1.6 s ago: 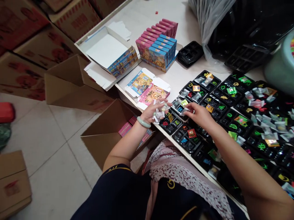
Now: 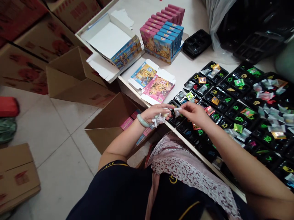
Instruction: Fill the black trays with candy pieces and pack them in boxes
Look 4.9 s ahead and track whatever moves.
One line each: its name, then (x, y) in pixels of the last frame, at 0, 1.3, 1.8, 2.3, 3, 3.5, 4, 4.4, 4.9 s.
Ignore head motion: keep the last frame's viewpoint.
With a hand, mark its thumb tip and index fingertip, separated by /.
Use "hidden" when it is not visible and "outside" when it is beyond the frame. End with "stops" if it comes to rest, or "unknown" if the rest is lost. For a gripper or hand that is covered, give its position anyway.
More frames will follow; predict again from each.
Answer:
bunch of white wrapped candies: (159, 119) (188, 112) (187, 115) (186, 116) (200, 111) (194, 103) (206, 105) (210, 94) hidden
white wrapped candy: hidden hidden hidden hidden hidden hidden (215, 102) (223, 100) (223, 98)
left hand: (171, 111)/(174, 109) (202, 110)/(195, 108) (197, 110)/(192, 108) (196, 112)/(191, 110) (211, 106)/(207, 106) (204, 95)/(199, 95) (221, 94)/(218, 97) (221, 90)/(217, 87) (218, 87)/(219, 86)
right hand: (177, 111)/(177, 112) (204, 128)/(203, 124) (191, 124)/(190, 124) (198, 138)/(196, 134) (209, 120)/(209, 115) (203, 111)/(202, 110) (215, 102)/(213, 102) (228, 99)/(225, 102) (227, 98)/(225, 97)

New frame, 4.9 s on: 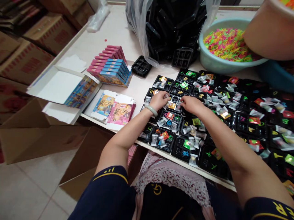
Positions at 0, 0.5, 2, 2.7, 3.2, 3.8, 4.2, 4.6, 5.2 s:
white wrapped candy: hidden hidden hidden hidden (208, 95) (208, 95) (201, 104) (204, 109) (204, 109)
white wrapped candy: hidden hidden hidden hidden hidden hidden (196, 99) (193, 103) (193, 106)
left hand: (169, 98)/(169, 97) (178, 73)/(179, 79) (186, 70)/(184, 69) (200, 79)/(200, 78) (206, 86)/(207, 84) (203, 86)/(203, 84) (199, 101)/(198, 100) (192, 106)/(195, 104) (191, 129)/(192, 125)
right hand: (182, 104)/(181, 103) (185, 87)/(185, 86) (197, 71)/(196, 70) (216, 79)/(213, 78) (211, 96)/(207, 93) (210, 92)/(211, 95) (204, 107)/(202, 106) (206, 123)/(203, 122) (205, 120)/(204, 122)

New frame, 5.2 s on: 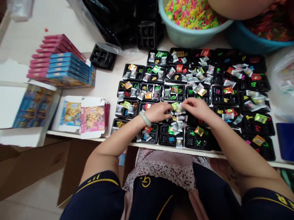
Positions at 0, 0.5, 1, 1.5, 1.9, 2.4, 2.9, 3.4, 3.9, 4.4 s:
white wrapped candy: hidden hidden (184, 123) (185, 107) (201, 125) (209, 141) stops
white wrapped candy: hidden hidden (174, 126) (168, 127) (165, 138) (164, 137) stops
white wrapped candy: hidden hidden hidden hidden hidden hidden (184, 120) (197, 138) (193, 139) (193, 139)
left hand: (171, 116)/(171, 112) (169, 120)/(169, 117) (175, 127)/(169, 126) (167, 125)/(163, 128) (166, 133)/(164, 132) (179, 126)/(183, 123) (178, 125)/(182, 124) (178, 124)/(183, 124) (176, 120)/(180, 120) (183, 119)/(188, 119)
right hand: (182, 104)/(181, 107) (189, 103)/(187, 101) (186, 116)/(186, 112) (185, 106)/(188, 104) (202, 122)/(203, 121) (210, 138)/(208, 138) (186, 126)/(182, 121) (197, 137)/(196, 136) (224, 124)/(222, 121) (218, 125)/(217, 120)

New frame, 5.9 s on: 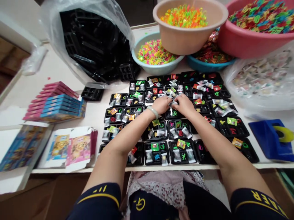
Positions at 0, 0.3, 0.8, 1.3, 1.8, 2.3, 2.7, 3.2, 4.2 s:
white wrapped candy: hidden hidden hidden hidden (173, 90) (211, 98) (208, 103) stops
left hand: (169, 105)/(171, 103) (167, 107)/(169, 107) (162, 101)/(163, 101) (166, 100)/(166, 95) (163, 93)/(165, 93) (173, 100)/(176, 102) (196, 102)/(194, 101) (178, 81)/(178, 81) (182, 87)/(179, 85)
right hand: (173, 105)/(173, 102) (179, 101)/(180, 101) (177, 102)/(174, 101) (171, 96)/(169, 98) (173, 92)/(172, 93) (214, 94)/(215, 95) (207, 99)/(204, 99) (195, 96)/(194, 93) (199, 87)/(193, 87)

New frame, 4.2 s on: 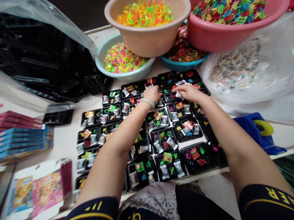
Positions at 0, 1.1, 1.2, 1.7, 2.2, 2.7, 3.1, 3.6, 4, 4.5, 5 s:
white wrapped candy: (179, 94) (204, 113) (211, 123) (211, 158) (208, 161) stops
white wrapped candy: hidden (159, 92) (158, 88) (173, 123) (192, 165) stops
white wrapped candy: hidden hidden hidden hidden hidden hidden hidden hidden hidden (151, 103) (166, 82)
left hand: (161, 94)/(158, 92) (158, 92)/(159, 89) (161, 92)/(161, 90) (198, 168)/(198, 164) (162, 105)/(161, 105) (137, 92)/(138, 90) (145, 92)/(146, 91) (146, 93)/(148, 91) (142, 93)/(142, 93) (146, 109)/(145, 106) (155, 93)/(151, 95)
right hand: (178, 92)/(171, 92) (205, 107)/(202, 108) (210, 119)/(208, 119) (213, 155)/(209, 154) (192, 115)/(186, 114) (169, 85)/(167, 85) (168, 89)/(166, 88) (150, 96)/(152, 94) (156, 88)/(156, 85) (152, 107)/(151, 103) (164, 82)/(165, 81)

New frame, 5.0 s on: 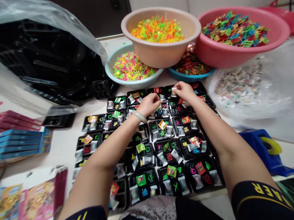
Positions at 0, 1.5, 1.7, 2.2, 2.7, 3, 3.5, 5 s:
white wrapped candy: (174, 92) hidden (181, 90) stops
white wrapped candy: hidden hidden hidden hidden (192, 107) (200, 95) hidden hidden
left hand: (162, 102)/(159, 104) (185, 100)/(184, 98) (190, 105)/(190, 101) (188, 100)/(191, 99) (170, 110)/(177, 113) (172, 105)/(176, 107) (172, 103)/(173, 104) (180, 107)/(182, 108)
right hand: (172, 91)/(172, 90) (188, 94)/(188, 90) (190, 97)/(189, 93) (195, 90)/(194, 89) (188, 104)/(185, 103) (197, 91)/(194, 88) (203, 87)/(198, 85) (216, 105)/(214, 104)

